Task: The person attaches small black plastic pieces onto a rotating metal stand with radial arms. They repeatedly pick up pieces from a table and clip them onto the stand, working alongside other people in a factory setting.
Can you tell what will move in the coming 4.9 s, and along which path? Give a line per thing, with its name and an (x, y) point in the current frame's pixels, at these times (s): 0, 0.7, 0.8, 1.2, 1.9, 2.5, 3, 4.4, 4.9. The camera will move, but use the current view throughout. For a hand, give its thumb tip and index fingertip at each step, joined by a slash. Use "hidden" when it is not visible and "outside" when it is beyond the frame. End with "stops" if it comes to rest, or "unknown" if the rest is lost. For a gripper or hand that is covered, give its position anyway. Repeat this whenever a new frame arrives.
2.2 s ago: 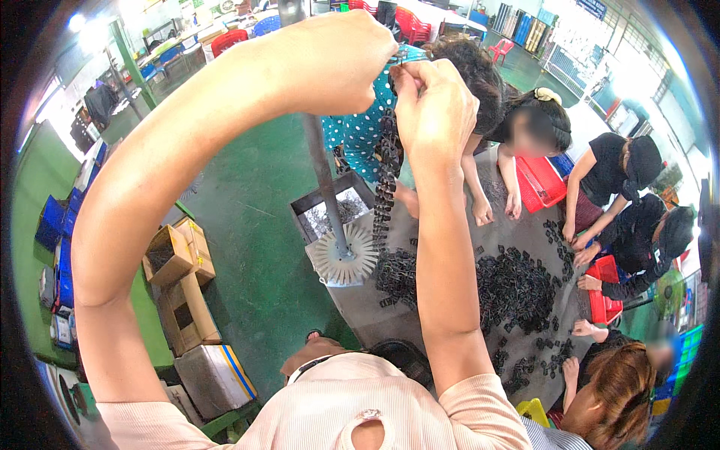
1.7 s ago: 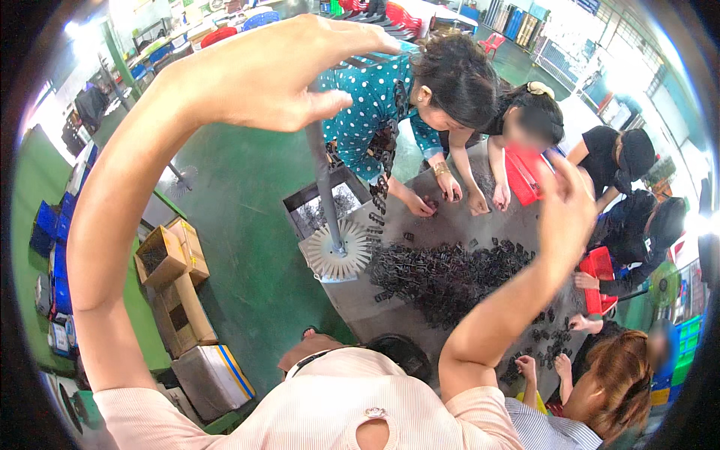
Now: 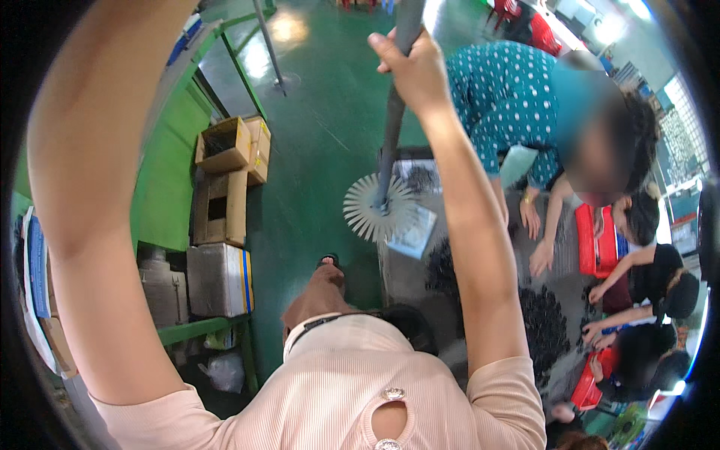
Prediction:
metal rack pole with spoked discs: (398, 96) (317, 42) (306, 48) (274, 52) (234, 65) (232, 70) (232, 70) (232, 70) hidden
pile of black plastic pieces: (534, 321) (534, 321) (534, 321) (534, 321) (534, 321) (534, 321) (553, 265) (537, 293) (537, 293)
left hand: outside outside outside outside (220, 7)/(220, 4) (441, 209)/(446, 210) (449, 224)/(444, 223) (449, 210)/(453, 210) (390, 246)/(390, 248)
right hand: (370, 42)/(389, 40) (292, 67)/(302, 68) (288, 72)/(299, 69) (299, 90)/(303, 70) (345, 143)/(347, 142) (445, 273)/(432, 278) (458, 275)/(440, 267) (489, 313)/(487, 311) outside

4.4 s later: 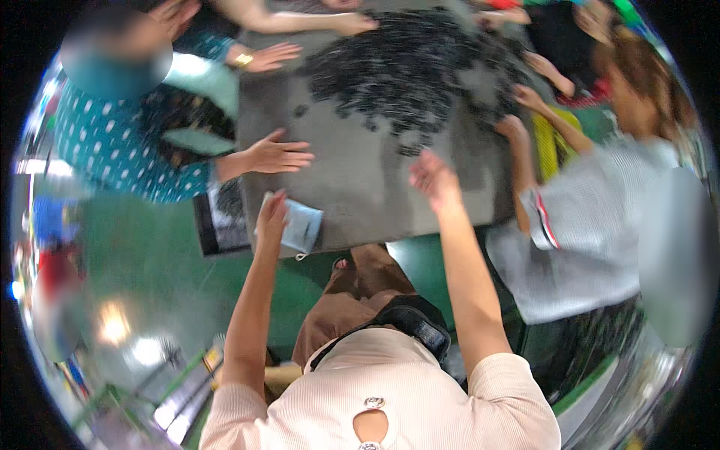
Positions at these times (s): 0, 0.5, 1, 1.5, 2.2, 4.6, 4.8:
metal rack loaded with black pieces: hidden (604, 292) (604, 292) (605, 297) (554, 345) hidden hidden
left hand: (282, 207)/(281, 196) (331, 270)/(333, 266) (361, 275)/(360, 275) (419, 258)/(417, 259) (344, 272)/(342, 269) (305, 295)/(299, 294) (316, 316)/(312, 313)
right hand: (422, 156)/(417, 154) (567, 339)/(566, 329) (647, 337)/(648, 343) (662, 316)/(661, 316) (614, 369)/(616, 368) unknown

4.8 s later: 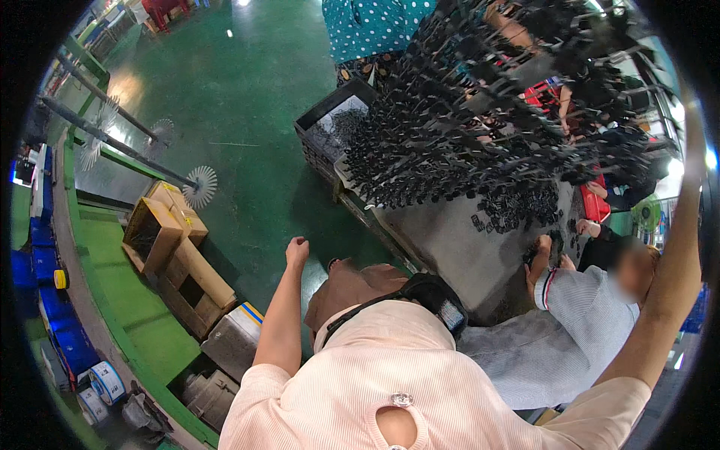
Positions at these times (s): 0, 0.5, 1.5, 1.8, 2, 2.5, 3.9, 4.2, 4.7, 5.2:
metal rack loaded with black pieces: hidden (466, 98) (467, 95) (447, 83) (451, 74) (449, 74) (442, 75) (441, 82) (447, 80) (459, 92)
left hand: (307, 240)/(302, 237) (309, 187)/(308, 173) (597, 159)/(631, 119) (602, 158)/(627, 118) (604, 155)/(627, 114) (606, 148)/(627, 117) (595, 123)/(617, 92) (599, 103)/(620, 89) (598, 115)/(627, 97) (608, 115)/(627, 114)

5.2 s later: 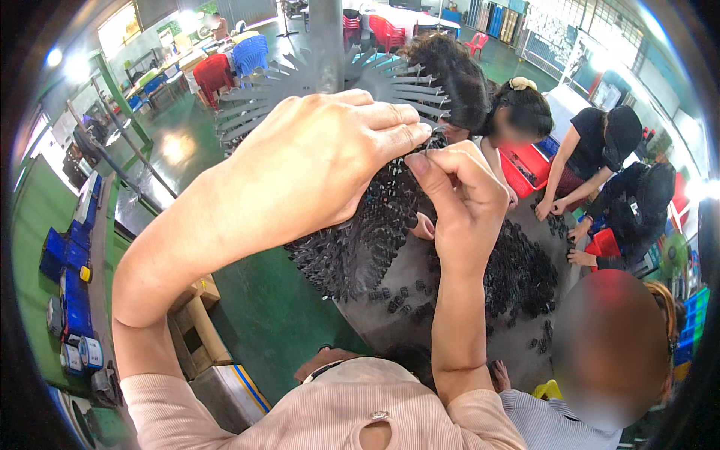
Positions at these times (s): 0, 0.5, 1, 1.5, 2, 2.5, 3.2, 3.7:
metal rack loaded with black pieces: (341, 186) (342, 185) (324, 166) (315, 171) (319, 168) (314, 168) (310, 171) (317, 172)
left hand: (355, 151)/(418, 128) (330, 131)/(394, 111) (352, 141)/(391, 98) (319, 117)/(371, 96) (350, 135)/(390, 106) (342, 132)/(384, 92) (317, 130)/(368, 88) (328, 113)/(381, 92)
right hand: (412, 158)/(419, 162) (472, 189)/(472, 186) (409, 147)/(419, 129) (512, 185)/(514, 174) (385, 136)/(399, 126) (485, 167)/(498, 148) (520, 185)/(529, 173) (433, 143)/(436, 143)

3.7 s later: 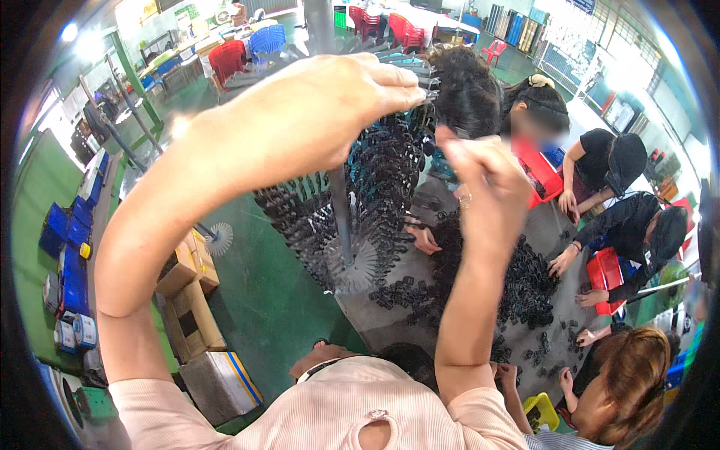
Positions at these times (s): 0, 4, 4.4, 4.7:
metal rack loaded with black pieces: (335, 171) (353, 181) (323, 176) (320, 169)
left hand: (352, 110)/(409, 92) (304, 94)/(385, 63) (336, 135)/(412, 81) (348, 128)/(422, 95)
right hand: (455, 150)/(458, 150) (417, 327)/(413, 320) (445, 179)/(459, 162) (416, 128)/(431, 118)

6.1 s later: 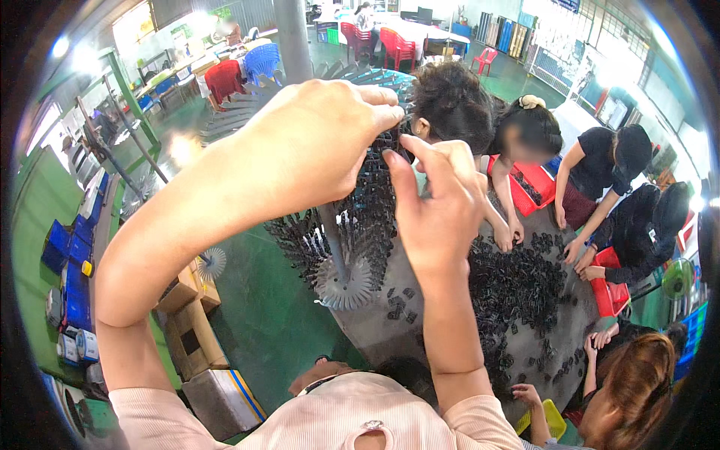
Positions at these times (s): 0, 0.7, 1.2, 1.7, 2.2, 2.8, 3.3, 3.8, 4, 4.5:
metal rack loaded with black pieces: (322, 186) (313, 193) (314, 194) (318, 194) (309, 194) (308, 195) (339, 186) (345, 191) (334, 176) (329, 173)
left hand: (357, 139)/(392, 110) (339, 153)/(390, 113) (340, 135)/(370, 107) (346, 155)/(377, 107) (327, 136)/(367, 103) (315, 133)/(364, 105) (294, 125)/(339, 81) (272, 125)/(314, 95) (302, 147)/(353, 96) (335, 133)/(377, 104)
right hand: (394, 158)/(409, 146) (547, 221)/(555, 216) (402, 145)/(409, 138) (400, 162)/(415, 147) (534, 215)/(543, 210) (461, 165)/(464, 166) (352, 142)/(362, 135) (490, 177)/(502, 178) (470, 178)/(484, 168) (386, 126)/(392, 127)

